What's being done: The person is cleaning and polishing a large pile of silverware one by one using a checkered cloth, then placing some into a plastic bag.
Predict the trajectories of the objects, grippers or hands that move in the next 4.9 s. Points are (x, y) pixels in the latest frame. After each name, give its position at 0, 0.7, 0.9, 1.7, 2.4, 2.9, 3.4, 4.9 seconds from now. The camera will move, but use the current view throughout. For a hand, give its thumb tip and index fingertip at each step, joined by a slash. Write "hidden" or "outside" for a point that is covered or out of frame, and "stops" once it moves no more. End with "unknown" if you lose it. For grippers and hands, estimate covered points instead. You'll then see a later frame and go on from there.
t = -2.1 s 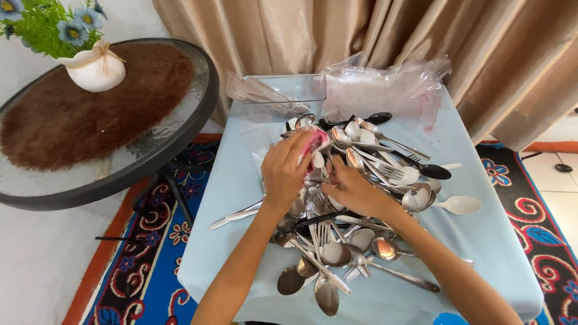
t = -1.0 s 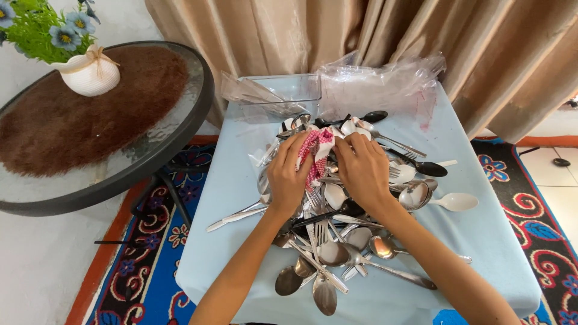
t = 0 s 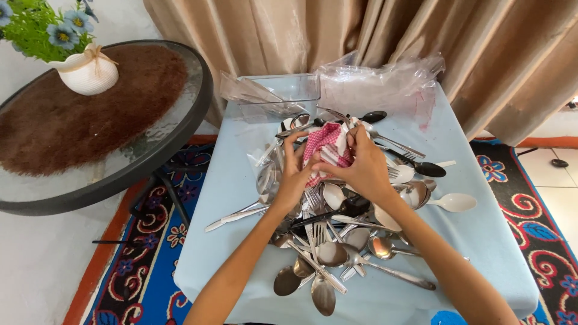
red and white checkered cloth: (326, 150) (324, 147) (325, 150) (323, 150) (322, 171) (330, 175) (329, 177) (353, 138)
metal spoon: (341, 118) (339, 118) (348, 111) (336, 119) (304, 137) (300, 147) (297, 133) (336, 139)
left hand: (319, 154)/(307, 134) (320, 157)/(308, 138) (318, 154)/(310, 146) (319, 151)/(310, 150) (316, 152)/(314, 143) (319, 157)/(314, 146) (293, 137)/(300, 139) (335, 170)/(336, 177)
right hand: (317, 166)/(350, 145) (312, 161)/(345, 147) (323, 151)/(348, 144) (335, 146)/(327, 159) (330, 173)/(313, 164) (305, 187)/(318, 126) (322, 163)/(322, 159) (347, 133)/(361, 110)

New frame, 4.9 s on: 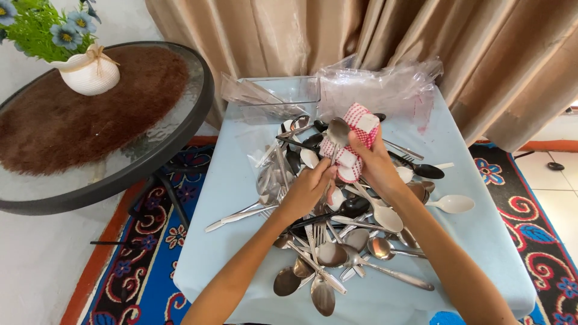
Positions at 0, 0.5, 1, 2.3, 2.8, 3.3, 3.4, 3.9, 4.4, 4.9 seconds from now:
red and white checkered cloth: (354, 140) (368, 132) (371, 128) (365, 136) (368, 123) (340, 142) (342, 140) (343, 146) (341, 146) (361, 139)
metal spoon: (337, 141) (326, 135) (331, 137) (317, 124) (324, 129) (330, 133) (326, 131) (332, 132) (342, 133) (330, 152)
left hand: (335, 171)/(336, 179) (317, 161)/(322, 169) (322, 161)/(325, 171) (306, 149)/(316, 162) (312, 153)/(322, 166) (321, 156)/(326, 170) (318, 155)/(324, 169) (326, 159)/(333, 167) (331, 183)/(341, 160) (319, 159)/(314, 165)
right hand: (348, 136)/(362, 113) (354, 129)/(377, 115) (365, 128)/(376, 125) (367, 128)/(377, 108) (381, 120)/(393, 112) (375, 129)/(364, 131) (377, 128)/(365, 131) (350, 143)/(363, 115) (348, 147)/(345, 133) (349, 149)/(360, 131)

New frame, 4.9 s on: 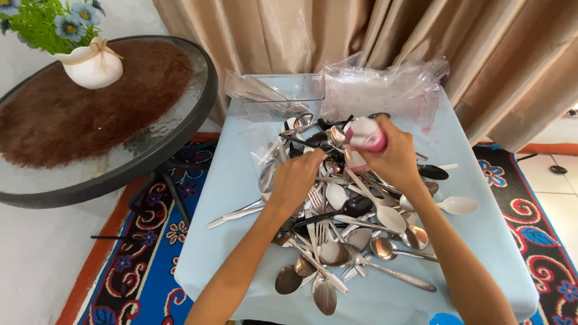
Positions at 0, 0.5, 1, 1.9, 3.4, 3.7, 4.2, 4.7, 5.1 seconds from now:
red and white checkered cloth: (366, 138) (363, 136) (362, 137) (358, 148) (342, 167) (346, 173) (334, 150) (349, 168) (317, 144)
metal spoon: (334, 151) (336, 154) (333, 156) (352, 131) (365, 126) (381, 121) (374, 126) (380, 119) (366, 116)
left hand: (322, 157)/(318, 163) (329, 159)/(324, 160) (328, 160)/(325, 161) (334, 167)/(336, 178) (344, 165)/(338, 163) (345, 170)/(341, 166) (337, 161)/(325, 146) (330, 167)/(326, 155) (302, 145)/(297, 141)
right hand: (353, 148)/(365, 130) (358, 138)/(351, 136) (346, 145)/(345, 147) (338, 146)/(350, 140) (368, 125)/(359, 136) (380, 117)/(361, 130) (354, 144)/(360, 144) (365, 155)/(372, 140) (368, 142)/(353, 134)

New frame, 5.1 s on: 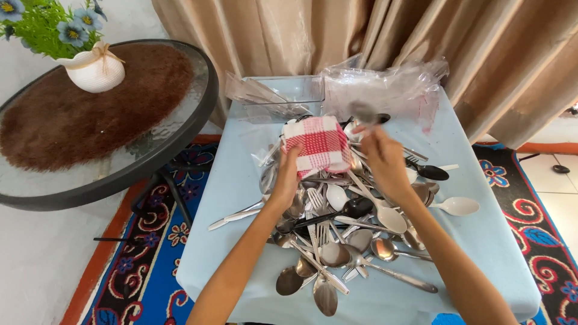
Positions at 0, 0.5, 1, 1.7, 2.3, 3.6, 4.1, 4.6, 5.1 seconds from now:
red and white checkered cloth: (317, 145) (320, 139) (322, 152) (318, 151) (308, 153) (329, 175) stops
metal spoon: (365, 117) (335, 141) hidden hidden (392, 105) (367, 119) stops
clear zip bag holding cutlery: (268, 164) (268, 164) (268, 164) (268, 164) (268, 164) (268, 164) (267, 155) (320, 191) (338, 198)
left hand: (301, 146)/(297, 142) (302, 148)/(306, 147) (326, 168)/(307, 137) (315, 156)/(323, 147) (315, 161)/(297, 148) (264, 137)/(239, 139) (261, 126)/(261, 120) (317, 152)/(319, 138) (350, 165)/(348, 148)
right hand: (367, 142)/(353, 135) (337, 154)/(337, 174) (337, 173)/(343, 180) (342, 162)/(346, 162) (391, 127)/(393, 136) (384, 129)/(388, 146) stops

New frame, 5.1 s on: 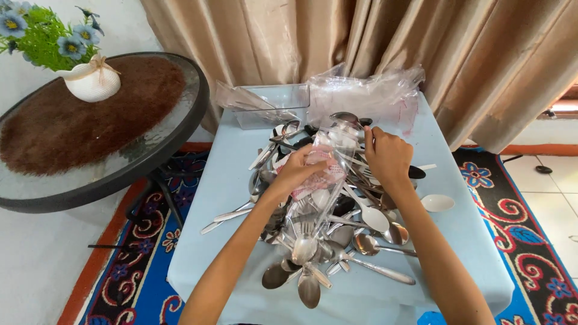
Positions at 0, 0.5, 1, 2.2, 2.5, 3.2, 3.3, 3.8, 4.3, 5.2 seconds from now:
metal spoon: (351, 122) (350, 125) (359, 118) (355, 140) (342, 149) (303, 124) (298, 129) (290, 178) (308, 166) (316, 171)
clear zip bag holding cutlery: (319, 194) (316, 192) (313, 195) (311, 194) (311, 194) (307, 177) (305, 174) (297, 169) (314, 133) (318, 135)
left hand: (331, 163)/(329, 149) (334, 153)/(334, 149) (331, 159)/(329, 152) (329, 161)/(328, 152) (333, 164)/(331, 155) (305, 136)/(303, 129) (302, 136)/(301, 130) (289, 130)/(291, 126) (282, 130)/(284, 108) (303, 137)/(288, 117)
right hand: (367, 130)/(373, 145) (367, 133)/(371, 147) (381, 124)/(380, 122) (374, 135)/(379, 130) (355, 145)/(358, 142) (313, 161)/(327, 129) (317, 167)/(318, 151) (321, 158)/(326, 156) (333, 128)/(336, 122) (340, 130)/(342, 123)

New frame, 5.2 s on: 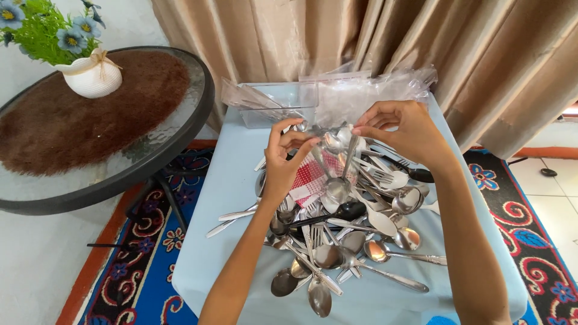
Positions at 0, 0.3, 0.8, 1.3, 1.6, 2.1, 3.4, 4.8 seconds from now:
clear zip bag holding cutlery: (332, 140) (333, 140) (332, 144) (331, 159) (331, 164) (331, 165) (270, 84) (263, 100)
left hand: (316, 141)/(300, 120) (313, 140)/(303, 126) (310, 140)/(303, 128) (311, 138)/(305, 136) (315, 141)/(310, 136) (316, 141)/(310, 134) (231, 76)/(232, 81) (240, 92)/(232, 92)
right hand: (355, 135)/(357, 128) (357, 143)/(361, 123) (354, 139)/(357, 113) (357, 140)/(356, 126) (353, 147)/(355, 133) (354, 150)/(354, 145) (410, 119)/(416, 112) (389, 133)/(393, 126)

